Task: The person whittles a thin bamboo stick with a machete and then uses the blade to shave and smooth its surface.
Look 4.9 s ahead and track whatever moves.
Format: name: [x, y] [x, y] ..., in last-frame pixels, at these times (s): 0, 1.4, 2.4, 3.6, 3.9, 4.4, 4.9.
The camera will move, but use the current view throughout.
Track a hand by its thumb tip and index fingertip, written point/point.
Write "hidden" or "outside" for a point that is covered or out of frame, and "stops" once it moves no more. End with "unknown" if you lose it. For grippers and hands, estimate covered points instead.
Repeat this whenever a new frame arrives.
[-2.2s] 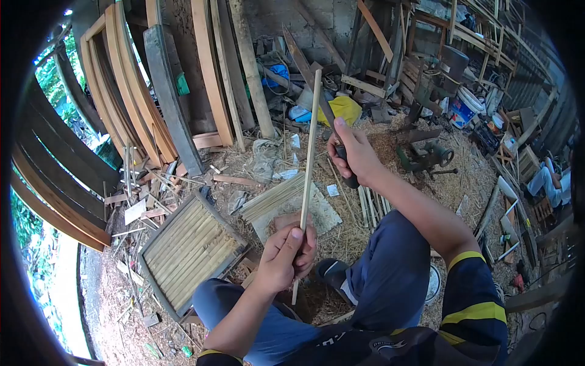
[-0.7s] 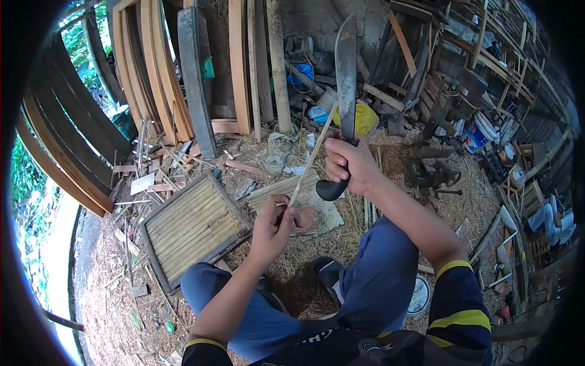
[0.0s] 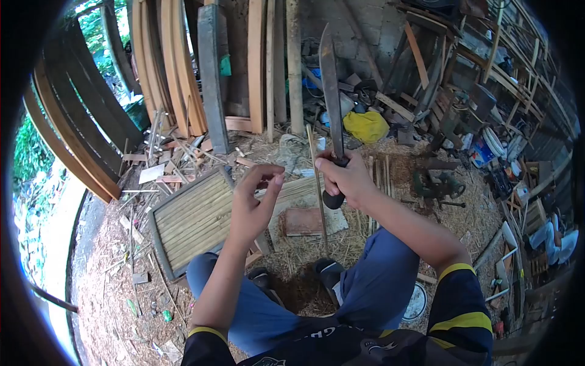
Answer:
machete with black handle: [334, 110] [281, 146] [248, 177] [174, 213] [176, 218] [184, 221] [181, 219]
thin bamboo stick: [318, 188] [209, 200] [199, 215] [203, 232] [206, 233] [214, 232] [213, 235]
left hand: [279, 179]/[280, 170] [193, 189]/[188, 179] [186, 208]/[182, 200] [180, 239]/[173, 232] [179, 243]/[171, 238] [188, 244]/[179, 239] [195, 248]/[186, 242]
right hand: [317, 162]/[318, 162] [278, 188]/[279, 196] [255, 219]/[258, 227] [210, 260]/[220, 273] [210, 263]/[221, 274] [220, 260]/[229, 270] [224, 260]/[231, 270]

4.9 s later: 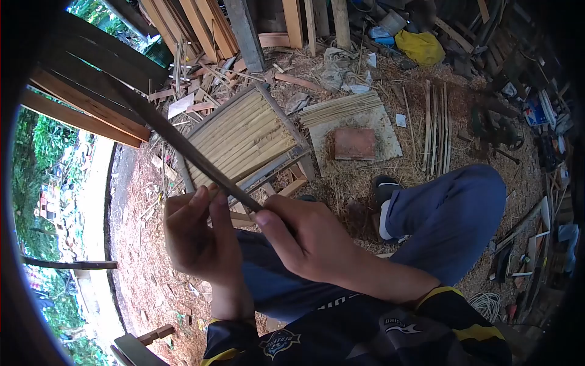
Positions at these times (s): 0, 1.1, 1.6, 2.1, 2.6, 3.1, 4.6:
machete with black handle: [194, 156] [218, 145] [245, 148] [237, 154] [255, 150] [272, 146] [304, 146]
thin bamboo stick: [245, 174] [251, 168] [247, 168] [246, 168] [244, 163] [237, 161] [224, 152]
left hand: [217, 196]/[202, 191] [225, 187]/[209, 185] [220, 190]/[205, 186] [220, 185]/[207, 181] [213, 181]/[197, 175] [206, 177]/[190, 172] [189, 164]/[176, 161]
right hand: [263, 213]/[273, 224] [282, 199]/[289, 210] [291, 195]/[300, 207] [296, 196]/[304, 211] [301, 188]/[308, 201] [306, 182]/[314, 198] [324, 169]/[331, 188]

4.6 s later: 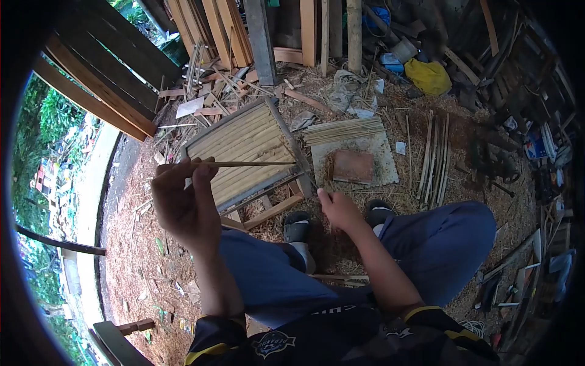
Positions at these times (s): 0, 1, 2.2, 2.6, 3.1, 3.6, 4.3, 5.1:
machete with black handle: [304, 165] [306, 163] [237, 175] [222, 172] [220, 169] [234, 166] [234, 178] [272, 168]
thin bamboo stick: [233, 164] [231, 167] [250, 182] [260, 191] [263, 194] [261, 192] [267, 193] [256, 184]
left hand: [200, 170]/[189, 166] [198, 172]/[185, 165] [218, 191]/[210, 182] [229, 201]/[221, 196] [231, 204]/[224, 197] [225, 204]/[218, 197] [228, 207]/[220, 203] [218, 197]/[207, 191]
right hand: [320, 189]/[326, 207] [327, 184]/[330, 209] [282, 224]/[290, 238] [278, 227]/[289, 244] [282, 226]/[294, 241] [290, 217]/[299, 231] [288, 225]/[299, 237] [306, 201]/[309, 212]

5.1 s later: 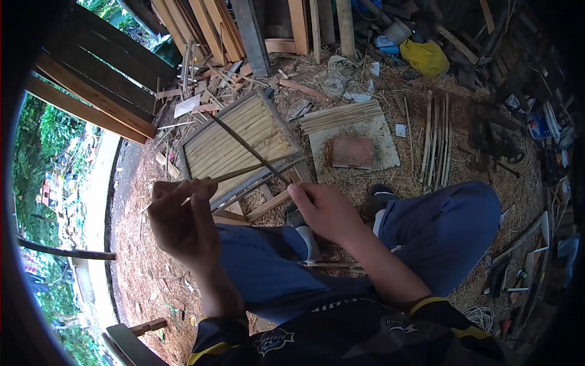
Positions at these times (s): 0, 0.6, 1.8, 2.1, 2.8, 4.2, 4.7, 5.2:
machete with black handle: [259, 157] [274, 153] [291, 155] [308, 160] [248, 155] [198, 165] [221, 155] [243, 161]
thin bamboo stick: [233, 174] [226, 170] [225, 166] [222, 163] [225, 165] [239, 180] [234, 177] [229, 173]
left hand: [197, 189]/[186, 184] [189, 183]/[180, 181] [188, 178]/[177, 174] [183, 171]/[171, 167] [188, 175]/[174, 170] [210, 196]/[199, 191] [206, 192]/[193, 184] [198, 186]/[185, 180]
right hand: [293, 188]/[300, 199] [303, 183]/[310, 197] [314, 178]/[320, 193] [321, 177]/[329, 192] [281, 188]/[293, 210] [258, 217]/[271, 230] [272, 200]/[287, 217] [280, 196]/[293, 212]

